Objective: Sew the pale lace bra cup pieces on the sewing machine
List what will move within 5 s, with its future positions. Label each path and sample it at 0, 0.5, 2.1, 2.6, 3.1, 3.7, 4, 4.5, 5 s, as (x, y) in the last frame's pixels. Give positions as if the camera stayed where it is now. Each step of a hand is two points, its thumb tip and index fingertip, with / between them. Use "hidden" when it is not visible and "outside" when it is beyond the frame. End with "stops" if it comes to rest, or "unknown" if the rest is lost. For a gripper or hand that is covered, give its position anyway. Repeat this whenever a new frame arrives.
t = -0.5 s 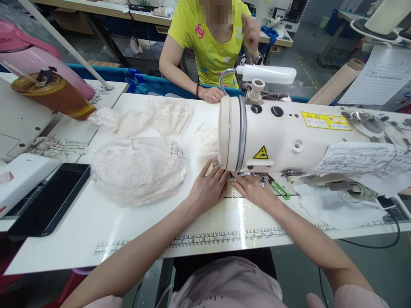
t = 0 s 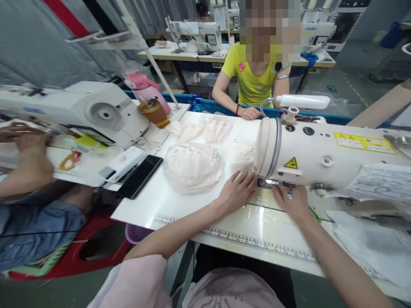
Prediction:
pale lace bra cup piece: hidden (192, 162) hidden (244, 221) (259, 212) (259, 208) (259, 208) (259, 208) (258, 203)
left hand: (252, 186)/(253, 178) (206, 160)/(207, 166) unknown
right hand: (271, 186)/(275, 183) (273, 186)/(273, 183) (274, 183)/(278, 192) (277, 183)/(280, 192) (273, 188)/(268, 186) (279, 190)/(261, 182) (275, 190)/(262, 179) (274, 189)/(259, 181) (274, 195)/(266, 197)

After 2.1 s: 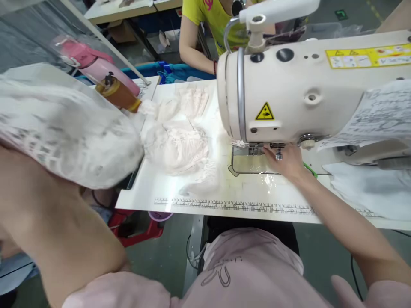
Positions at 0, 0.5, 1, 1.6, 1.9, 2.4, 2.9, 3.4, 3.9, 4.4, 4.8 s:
pale lace bra cup piece: hidden (227, 193) (251, 180) (250, 177) (251, 177) (250, 176) (248, 172) (242, 163) stops
right hand: (264, 149)/(271, 157) (268, 148)/(273, 157) (264, 154)/(259, 153) (270, 155)/(251, 150) (267, 156)/(251, 147) (264, 155)/(248, 149) (265, 161)/(257, 165) (256, 173)/(256, 165) (256, 170)/(252, 162) (256, 169)/(252, 168) (255, 167)/(249, 167)

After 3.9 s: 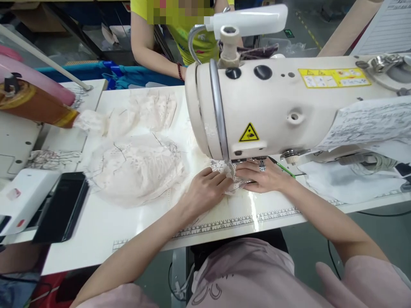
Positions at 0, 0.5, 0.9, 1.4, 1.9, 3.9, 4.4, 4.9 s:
pale lace bra cup piece: (226, 175) (228, 178) (228, 178) (229, 177) (224, 175) (206, 162) (201, 154) (199, 153)
left hand: (225, 182)/(228, 185) (224, 185)/(232, 181) (219, 186)/(229, 180) (227, 183)/(235, 174) (223, 183)/(233, 177) (229, 177)/(232, 166) (221, 177)/(232, 169) (224, 175)/(227, 167)
right hand: (241, 183)/(236, 174) (241, 181)/(236, 180) (239, 179)/(233, 180) (243, 174)/(235, 172) (240, 177)/(233, 177) (247, 168)/(232, 167) (241, 168)/(226, 163) (235, 172)/(225, 171)

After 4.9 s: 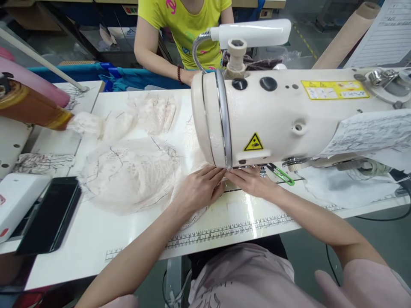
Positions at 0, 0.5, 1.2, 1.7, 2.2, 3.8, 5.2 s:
pale lace bra cup piece: (199, 157) (198, 155) (194, 157) (195, 157) (199, 157) (197, 149) (198, 147)
left hand: (224, 180)/(227, 172) (223, 182)/(226, 171) (222, 182)/(227, 171) (227, 181)/(231, 171) (228, 183)/(237, 174) (222, 178)/(228, 171) (229, 176)/(231, 169)
right hand: (235, 177)/(225, 176) (235, 179)/(225, 179) (242, 173)/(235, 173) (248, 169)/(234, 166) (250, 172)/(238, 168) (239, 173)/(231, 174) unknown

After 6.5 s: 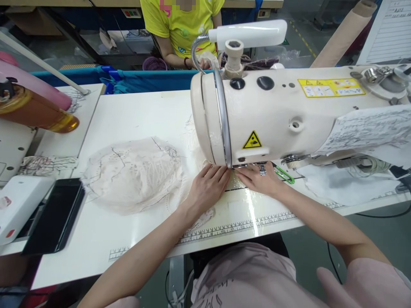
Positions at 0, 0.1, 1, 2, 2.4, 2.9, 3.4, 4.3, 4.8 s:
pale lace bra cup piece: (200, 216) (200, 216) (200, 216) (200, 216) (200, 216) (203, 214) (222, 203) (234, 207) (237, 212)
left hand: (228, 177)/(233, 171) (228, 177)/(232, 170) (229, 177)/(231, 169) (229, 177)/(231, 166) (229, 176)/(230, 165) (221, 184)/(213, 184) (231, 233)/(237, 227) (246, 214)/(247, 203) (228, 195)/(226, 196)
right hand: (238, 175)/(234, 165) (238, 175)/(234, 165) (238, 177)/(234, 166) (239, 176)/(237, 165) (240, 175)/(236, 165) (240, 172)/(238, 163) (242, 172)/(236, 165) (248, 176)/(231, 178) (236, 189)/(227, 176)

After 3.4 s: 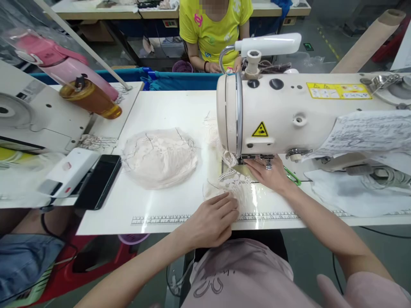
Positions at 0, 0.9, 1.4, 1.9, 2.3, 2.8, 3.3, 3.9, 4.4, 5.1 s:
pale lace bra cup piece: (228, 192) (238, 198) (239, 201) (233, 195) (237, 193) (236, 189) (235, 188) (238, 183) (230, 175) (234, 172)
left hand: (233, 218)/(239, 214) (249, 204)/(250, 194) (234, 185)/(232, 186) (230, 174)/(231, 163) (242, 183)/(244, 170) (240, 172)/(243, 163) (239, 170)/(241, 164) (239, 170)/(243, 162) (218, 189)/(230, 183) (224, 167)/(231, 172)
right hand: (249, 167)/(244, 160) (254, 171)/(238, 171) (242, 180)/(235, 167) (247, 171)/(244, 170) (253, 169)/(245, 172) (254, 166)/(242, 164) (251, 168)/(241, 162) (250, 166)/(242, 164) (252, 170)/(242, 168) (250, 172)/(241, 169)

